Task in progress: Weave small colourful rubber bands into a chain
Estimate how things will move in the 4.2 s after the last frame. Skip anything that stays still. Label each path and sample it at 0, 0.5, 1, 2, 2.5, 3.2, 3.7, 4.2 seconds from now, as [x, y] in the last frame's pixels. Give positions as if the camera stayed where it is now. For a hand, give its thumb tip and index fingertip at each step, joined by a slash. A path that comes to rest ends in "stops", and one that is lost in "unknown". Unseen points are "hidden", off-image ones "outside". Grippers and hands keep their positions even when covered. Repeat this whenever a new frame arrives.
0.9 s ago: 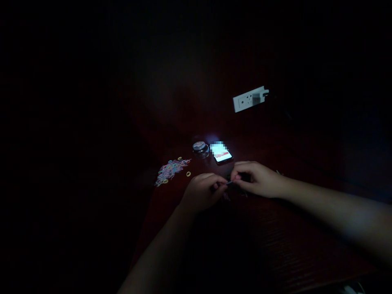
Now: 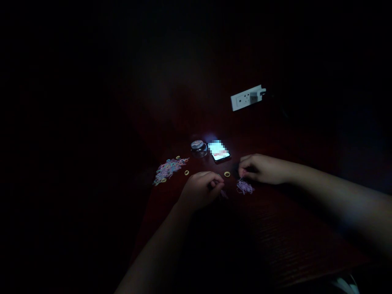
yellow rubber band: [187, 172] [187, 172] [188, 174] [190, 177] [216, 172] [227, 180] stops
left hand: [222, 185]/[223, 184] [217, 182]/[217, 181] [192, 176]/[193, 166] [188, 178]/[192, 176] [212, 175]/[209, 174] [223, 183]/[224, 180] stops
right hand: [244, 176]/[244, 179] [244, 180]/[242, 184] [241, 173]/[236, 176] [243, 154]/[240, 156] [232, 173]/[230, 173] [228, 182]/[229, 185] stops

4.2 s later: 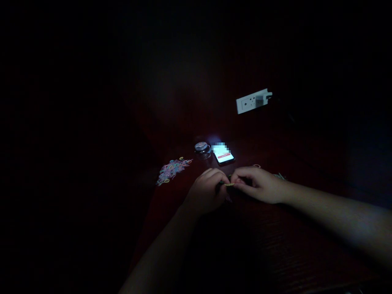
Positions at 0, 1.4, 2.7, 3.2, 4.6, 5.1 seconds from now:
left hand: [224, 186]/[229, 186] [227, 187]/[228, 186] [236, 191]/[231, 183] [229, 184]/[230, 184] stops

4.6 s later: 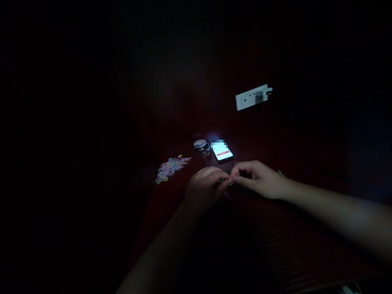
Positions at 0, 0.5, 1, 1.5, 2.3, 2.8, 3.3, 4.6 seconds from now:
yellow rubber band: [231, 180] [231, 179] [232, 181] [234, 182] [233, 181] [236, 176] [233, 169] hidden
left hand: [231, 182]/[231, 181] [230, 182]/[229, 181] [230, 183]/[228, 183] [230, 185]/[228, 185] [232, 185]/[228, 185] [226, 181]/[225, 182] [209, 172]/[211, 171] [198, 178]/[201, 178]
right hand: [230, 180]/[233, 184] [232, 184]/[233, 185] [236, 184]/[236, 185] [239, 183]/[236, 185] [235, 178]/[232, 183] [237, 172]/[236, 176] [236, 169]/[234, 170] [237, 173]/[231, 175]

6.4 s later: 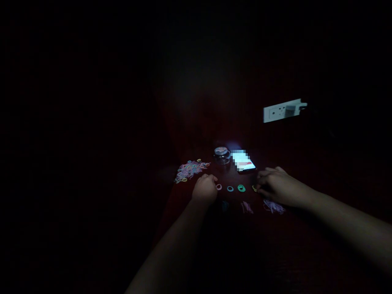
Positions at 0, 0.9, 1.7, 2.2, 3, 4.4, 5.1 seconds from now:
left hand: [212, 182]/[214, 181] [205, 180]/[198, 174] [198, 182]/[200, 179] [196, 182]/[196, 175] [196, 179]/[198, 174] [196, 176]/[196, 172] [199, 182]/[200, 179]
right hand: [256, 188]/[256, 191] [259, 184]/[259, 185] [265, 179]/[265, 182] [263, 182]/[264, 185] [262, 186]/[263, 190] [262, 189]/[263, 192] [260, 190]/[262, 195]

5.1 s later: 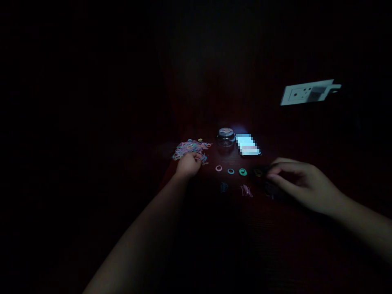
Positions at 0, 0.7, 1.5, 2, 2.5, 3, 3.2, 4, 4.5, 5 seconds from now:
thin teal-blue rubber band: hidden hidden hidden hidden [219, 154] [259, 174] stops
left hand: [200, 161]/[202, 159] [199, 159]/[200, 158] [200, 155]/[200, 155] [199, 155]/[199, 154] [217, 157]/[217, 155] [255, 178]/[255, 176] stops
right hand: [268, 177]/[268, 182] [268, 177]/[269, 183] [268, 178]/[270, 185] [267, 178]/[270, 185] [265, 178]/[266, 182] [262, 178]/[258, 173] [263, 177]/[259, 174] [264, 177]/[263, 179] stops

